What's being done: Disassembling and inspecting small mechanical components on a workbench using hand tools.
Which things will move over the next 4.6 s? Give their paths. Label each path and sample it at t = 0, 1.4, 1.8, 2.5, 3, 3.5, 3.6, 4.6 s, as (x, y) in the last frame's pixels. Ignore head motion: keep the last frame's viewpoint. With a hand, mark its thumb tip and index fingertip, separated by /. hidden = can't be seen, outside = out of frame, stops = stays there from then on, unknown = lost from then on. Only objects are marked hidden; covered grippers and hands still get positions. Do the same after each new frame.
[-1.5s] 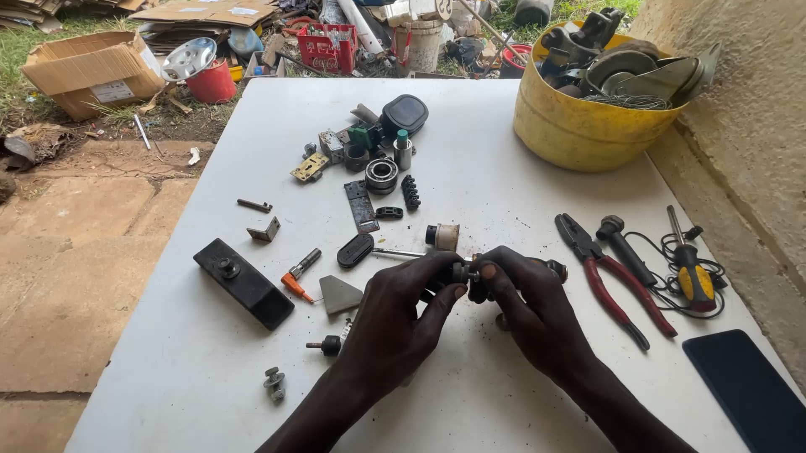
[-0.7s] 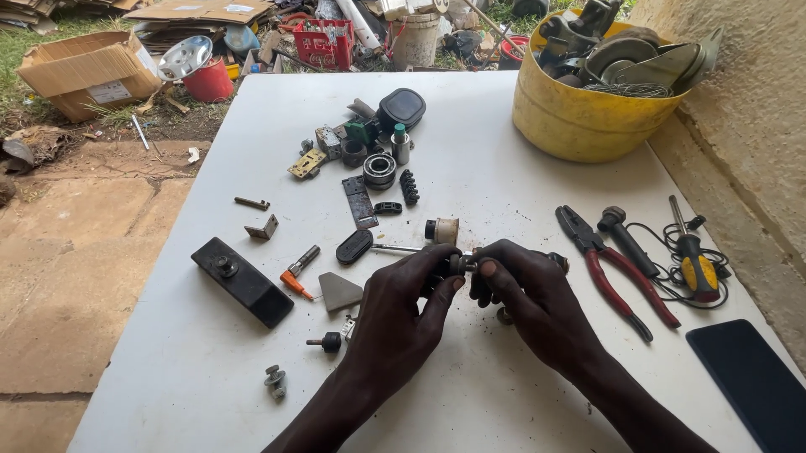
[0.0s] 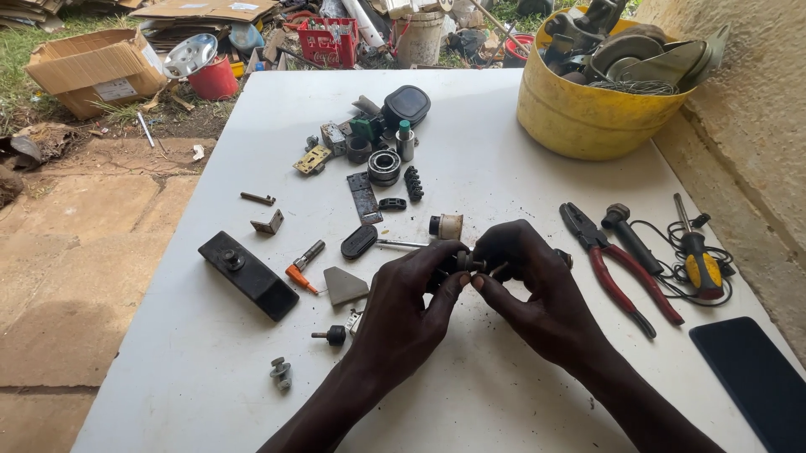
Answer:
small silver bolt: (479, 264) (475, 261) (479, 263) (474, 263) (476, 261) (475, 265) (475, 265) (501, 260)
left hand: (465, 275)/(468, 253) (466, 275)/(469, 262) (465, 277)/(469, 259) (463, 273)/(465, 263) (457, 267)/(477, 255) (450, 262)/(474, 253) (448, 260)/(470, 251) (462, 269)/(462, 256)
right hand: (470, 276)/(478, 259) (477, 271)/(478, 282) (482, 261)/(478, 287) (482, 263)/(474, 273) (482, 270)/(486, 267) (482, 276)/(485, 271) (484, 277)/(486, 269) (505, 259)/(495, 248)

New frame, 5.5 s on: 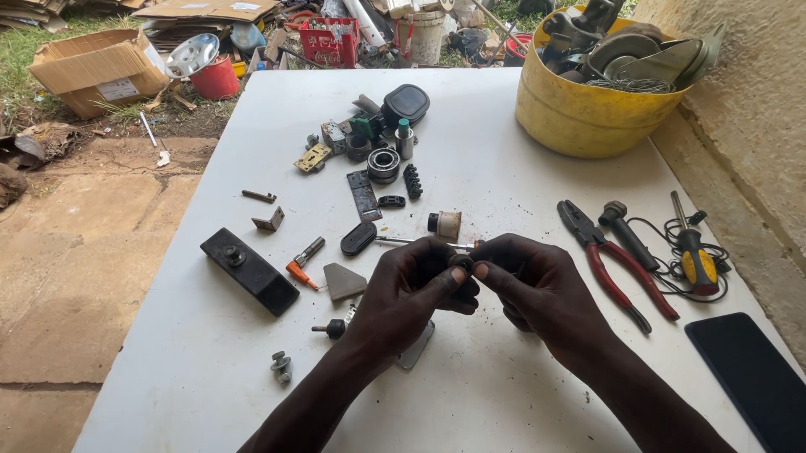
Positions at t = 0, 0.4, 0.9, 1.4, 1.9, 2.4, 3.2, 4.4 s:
yellow and black screwdriver: (694, 255) (694, 255) (694, 255) (687, 253) (682, 251) (658, 222) (467, 296) (476, 315)
round black rubber bushing: (461, 264) (465, 264) (462, 261) (423, 232) (398, 215) (368, 213) (400, 218) (428, 235)
left hand: (469, 271)/(472, 269) (469, 272)/(474, 266) (468, 262)/(475, 258) (418, 232)/(434, 228) (396, 218)/(407, 211) (362, 205)/(387, 213) (397, 222)/(408, 207) (429, 236)/(441, 224)
right hand: (476, 267)/(463, 260) (480, 269)/(463, 259) (491, 257)/(476, 250) (658, 192)/(656, 191) (667, 245)/(701, 256) (646, 264)/(660, 198) (464, 286)/(446, 303) (463, 279)/(439, 298)

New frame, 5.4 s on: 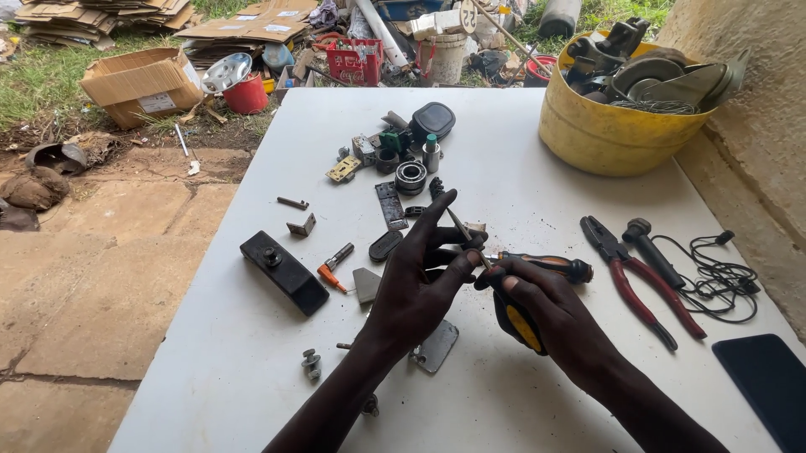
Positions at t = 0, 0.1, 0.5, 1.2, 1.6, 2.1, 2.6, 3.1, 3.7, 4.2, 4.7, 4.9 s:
yellow and black screwdriver: (510, 306) (512, 306) (511, 309) (512, 303) (497, 291) (463, 309) (506, 332) stops
round black rubber bushing: (474, 248) (474, 248) (472, 253) (462, 232) (395, 205) (453, 243) (482, 269) (474, 258) hidden hidden hidden hidden
small silver bolt: hidden hidden hidden hidden hidden hidden (495, 278) (502, 277) (516, 270) (510, 269) (504, 282) (520, 269)
left hand: (475, 255)/(455, 190) (459, 238)/(457, 188) (447, 233)/(461, 227) (462, 246)/(472, 240) (392, 209)/(398, 197) (458, 249)/(465, 241) (485, 279)/(491, 267) (479, 265)/(473, 272) (417, 246)/(428, 204) (508, 285)/(513, 267) (501, 283)/(512, 272) (495, 283)/(505, 271)
right hand: (506, 279)/(478, 283) (510, 278)/(484, 279) (508, 284)/(479, 295) (499, 284)/(492, 304) (489, 298)/(487, 313) (469, 306)/(497, 313) (508, 284)/(483, 290) (505, 278)/(499, 288) (517, 271)/(504, 285) (509, 270)/(510, 279) (513, 282)/(495, 271) (524, 266)/(504, 271)

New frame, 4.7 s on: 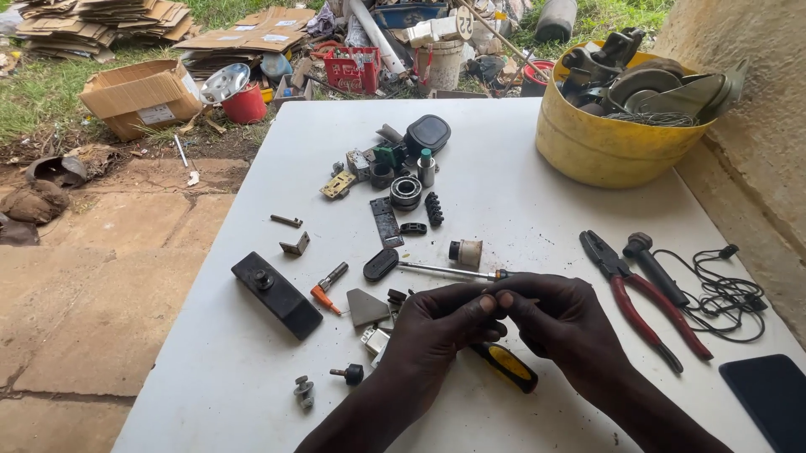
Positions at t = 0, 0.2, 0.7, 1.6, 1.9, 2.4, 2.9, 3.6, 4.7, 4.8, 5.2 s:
small silver bolt: (496, 299) (514, 285) (532, 300) (542, 284) (526, 270) (499, 300) (495, 297) stops
right hand: (506, 299)/(488, 287) (517, 282)/(498, 286) (529, 292)/(522, 285) (542, 289)/(518, 273) (541, 266)/(528, 280) (503, 307)/(499, 296) (502, 311)/(498, 307) (501, 312)/(499, 296) (509, 292)/(504, 301) (493, 312)/(501, 295) (499, 301)/(523, 320)

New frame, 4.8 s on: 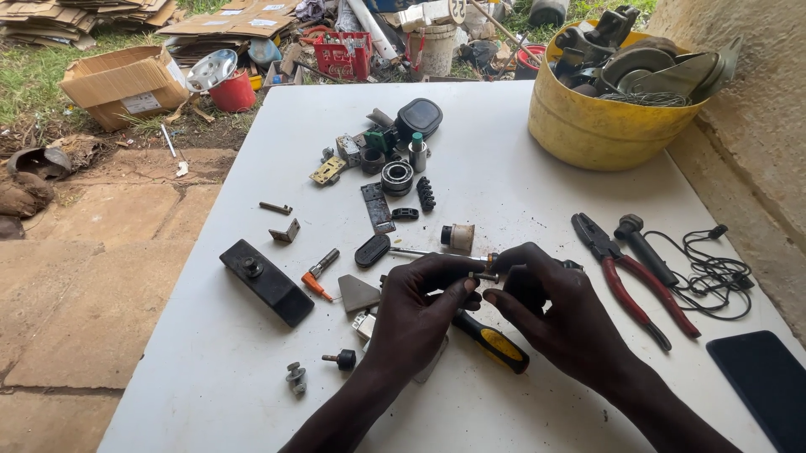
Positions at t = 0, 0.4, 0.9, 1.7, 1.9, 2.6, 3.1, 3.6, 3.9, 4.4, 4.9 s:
left hand: (474, 280)/(489, 265) (474, 284)/(488, 267) (483, 288)/(494, 272) (485, 290)/(499, 274) (478, 284)/(491, 264) (482, 289)/(491, 283) (481, 289)/(492, 285) (484, 293)/(491, 288) (484, 294)/(490, 287) (484, 295)/(492, 293) (482, 288)/(490, 278)
right hand: (487, 297)/(495, 279) (494, 286)/(518, 304) (501, 280)/(504, 316) (499, 279)/(514, 327) (493, 286)/(491, 287) (497, 283)/(503, 317) (499, 272)/(508, 321) (492, 288)/(491, 292) (493, 292)/(494, 303) (498, 287)/(513, 324) (494, 294)/(500, 308)

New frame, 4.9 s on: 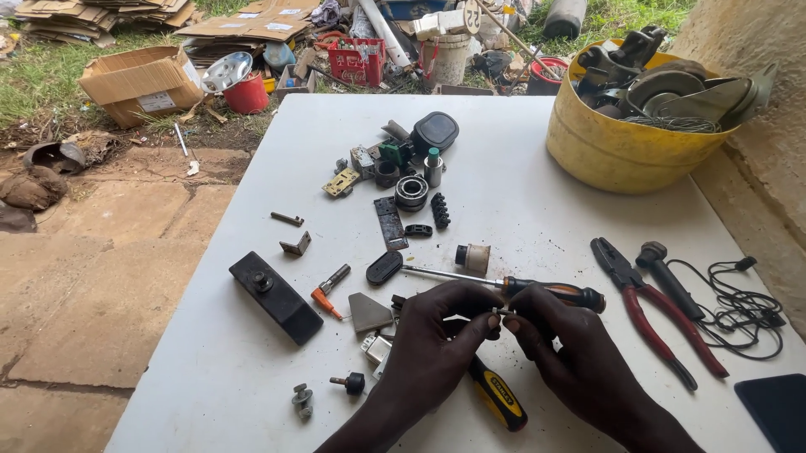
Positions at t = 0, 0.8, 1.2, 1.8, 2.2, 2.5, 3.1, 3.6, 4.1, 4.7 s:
right hand: (510, 321)/(516, 336) (507, 322)/(505, 323) (514, 313)/(517, 342) (509, 315)/(522, 350) (512, 316)/(510, 337) (510, 319)/(507, 329) (516, 315)/(529, 352) (505, 325)/(502, 316) (519, 313)/(523, 354) (517, 313)/(517, 350)

